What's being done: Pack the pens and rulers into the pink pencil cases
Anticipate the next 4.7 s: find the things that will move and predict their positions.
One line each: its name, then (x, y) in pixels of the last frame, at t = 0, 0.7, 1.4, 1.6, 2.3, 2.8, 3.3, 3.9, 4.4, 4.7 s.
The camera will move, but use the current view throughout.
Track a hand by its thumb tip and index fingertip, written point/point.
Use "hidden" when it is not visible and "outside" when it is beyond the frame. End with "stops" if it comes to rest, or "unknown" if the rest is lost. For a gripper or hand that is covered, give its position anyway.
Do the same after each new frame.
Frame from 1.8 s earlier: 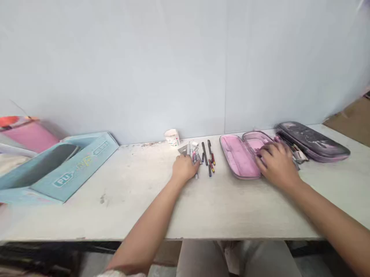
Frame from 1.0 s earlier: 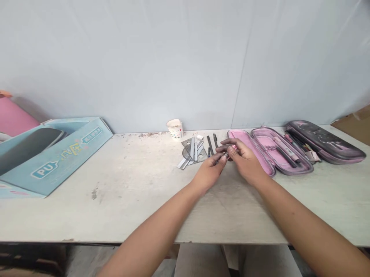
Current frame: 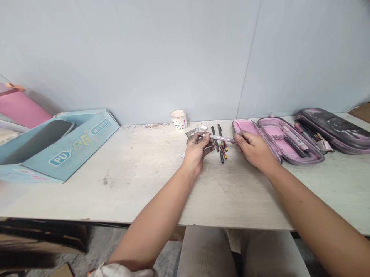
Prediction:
lilac mechanical pencil with pink cap: (220, 138) (220, 137) (210, 163) (210, 163) (210, 163) (210, 163) hidden hidden (214, 153) (237, 134)
dark lead tube with blue end: (221, 155) (221, 155) (221, 157) (221, 153) (230, 134) (227, 138) (223, 145) (224, 138) (204, 129) (213, 142)
left hand: (211, 134)/(208, 136) (213, 136)/(209, 137) (207, 134)/(202, 136) (208, 134)/(203, 137) (222, 142)/(220, 140) (221, 145)/(222, 141) (221, 149)/(225, 145) (219, 148)/(224, 141) (203, 137)/(205, 133) (206, 141)/(210, 136)
right hand: (235, 136)/(233, 143) (236, 135)/(237, 135) (221, 158)/(219, 155) (228, 162)/(224, 162) (239, 134)/(240, 134) (236, 141)/(234, 139) (235, 143)/(231, 142) (222, 150)/(226, 130) (225, 154)/(221, 149) (253, 131)/(247, 129)

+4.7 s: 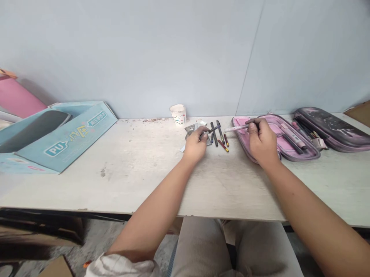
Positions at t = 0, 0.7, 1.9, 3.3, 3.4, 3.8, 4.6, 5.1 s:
lilac mechanical pencil with pink cap: (237, 128) (227, 137) (228, 135) (231, 121) (230, 118) (209, 128) (232, 139) (291, 109)
left hand: (205, 136)/(209, 131) (216, 142)/(220, 139) (216, 140)/(219, 138) (206, 128)/(201, 119) (211, 129)/(210, 122) (213, 132)/(213, 140) (232, 141)/(227, 158) (285, 127)/(280, 134)
right hand: (251, 126)/(246, 125) (238, 131)/(236, 132) (238, 132)/(235, 130) (244, 127)/(242, 135) (244, 127)/(240, 135) (237, 135)/(243, 132) (236, 130)/(226, 130) (289, 116)/(282, 123)

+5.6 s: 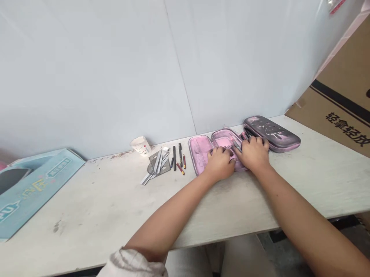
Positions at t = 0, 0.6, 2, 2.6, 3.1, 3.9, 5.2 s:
dark lead tube with blue end: (172, 163) (172, 163) (225, 156) (237, 159) hidden hidden hidden
short red pencil with yellow end: (180, 169) (180, 169) (180, 169) (180, 169) (182, 175) (173, 172) (187, 165)
small white pencil sharpener: (165, 149) (165, 149) (165, 149) (165, 149) (165, 149) (173, 170) (182, 167)
left hand: (235, 159)/(232, 155) (162, 171)/(166, 167) (216, 168)/(216, 162) (219, 168)/(222, 166) (163, 169)/(168, 164) (165, 170)/(168, 173) (177, 161)/(184, 164)
right hand: (235, 147)/(245, 145) (186, 166)/(191, 163) (226, 164)/(230, 160) (243, 162)/(246, 161) (182, 175)/(187, 171) (181, 177)/(180, 173) (195, 168)/(191, 166)

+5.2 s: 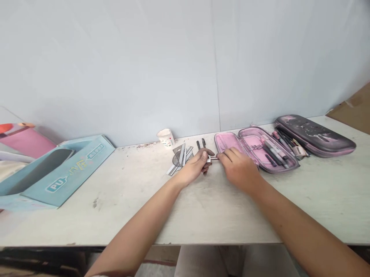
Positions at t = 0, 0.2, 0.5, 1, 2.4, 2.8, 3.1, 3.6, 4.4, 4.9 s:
short red pencil with yellow end: (215, 158) (212, 165) (211, 170) (214, 166) (206, 158) (206, 157) (208, 158) (210, 159) (207, 162) (253, 145)
small white pencil sharpener: (208, 159) (205, 164) (205, 167) (208, 165) (200, 157) (199, 155) (201, 158) (202, 158) (196, 155) (224, 153)
left hand: (209, 152)/(214, 156) (208, 165)/(209, 163) (204, 173)/(206, 170) (203, 164)/(204, 169) (199, 162)/(198, 162) (198, 157)/(197, 160) (201, 160)/(200, 160) (201, 160)/(201, 159) (194, 154)/(197, 155) (232, 155)/(230, 157)
right hand: (225, 161)/(219, 159) (219, 167)/(219, 169) (210, 171)/(216, 180) (215, 171)/(216, 173) (202, 162)/(208, 170) (202, 161)/(205, 163) (206, 159)/(208, 167) (210, 161)/(212, 165) (210, 160)/(204, 150) (251, 148)/(254, 148)

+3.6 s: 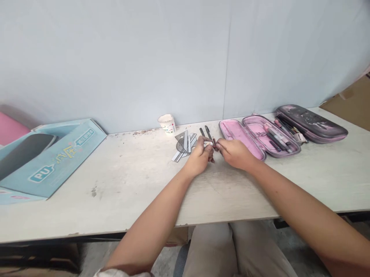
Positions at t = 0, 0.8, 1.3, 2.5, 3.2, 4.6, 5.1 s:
short red pencil with yellow end: (215, 145) (213, 147) (258, 131) hidden hidden hidden (270, 146)
small white pencil sharpener: (208, 144) (203, 140) (239, 139) (139, 145) (129, 158) (220, 117) (249, 116)
white paper cup: (167, 124) (167, 124) (167, 124) (167, 127) (146, 163) (156, 133) (156, 133)
left hand: (212, 144)/(211, 143) (206, 137)/(207, 139) (246, 138)/(241, 140) (146, 144)/(143, 145) (132, 157)/(130, 156) (222, 120)/(224, 114) (244, 116)/(244, 113)
right hand: (219, 145)/(218, 150) (219, 144)/(212, 135) (259, 133)/(260, 134) (170, 128)/(170, 123) (148, 163)/(151, 161) (222, 121)/(221, 117) (254, 117)/(251, 113)

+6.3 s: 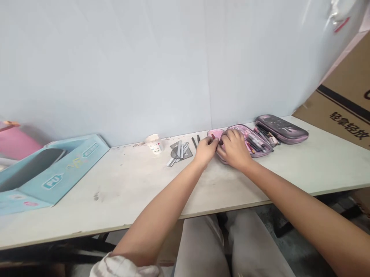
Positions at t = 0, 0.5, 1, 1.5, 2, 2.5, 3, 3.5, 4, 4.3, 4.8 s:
short dark red pencil stub: (220, 143) (251, 141) (251, 146) (252, 151) stops
slim black capped pen: (195, 144) (195, 144) (195, 144) (195, 145) (195, 150) (211, 146) (208, 147) (215, 143) (213, 148) (208, 151) (206, 149)
left hand: (219, 139)/(219, 145) (245, 148)/(245, 145) (228, 151)/(227, 147) (185, 160)/(187, 156) (182, 158)/(186, 150) (194, 153)/(193, 155) (206, 148)/(208, 145) (199, 150)/(202, 142) (203, 159)/(205, 143) (202, 161)/(204, 139) (203, 157)/(200, 134)
right hand: (219, 145)/(221, 141) (251, 145)/(254, 145) (242, 146)/(244, 145) (194, 150)/(198, 146) (192, 150)/(196, 152) (214, 145)/(215, 143) (215, 147)/(213, 148) (222, 142)/(220, 142) (222, 146)/(218, 145) stops

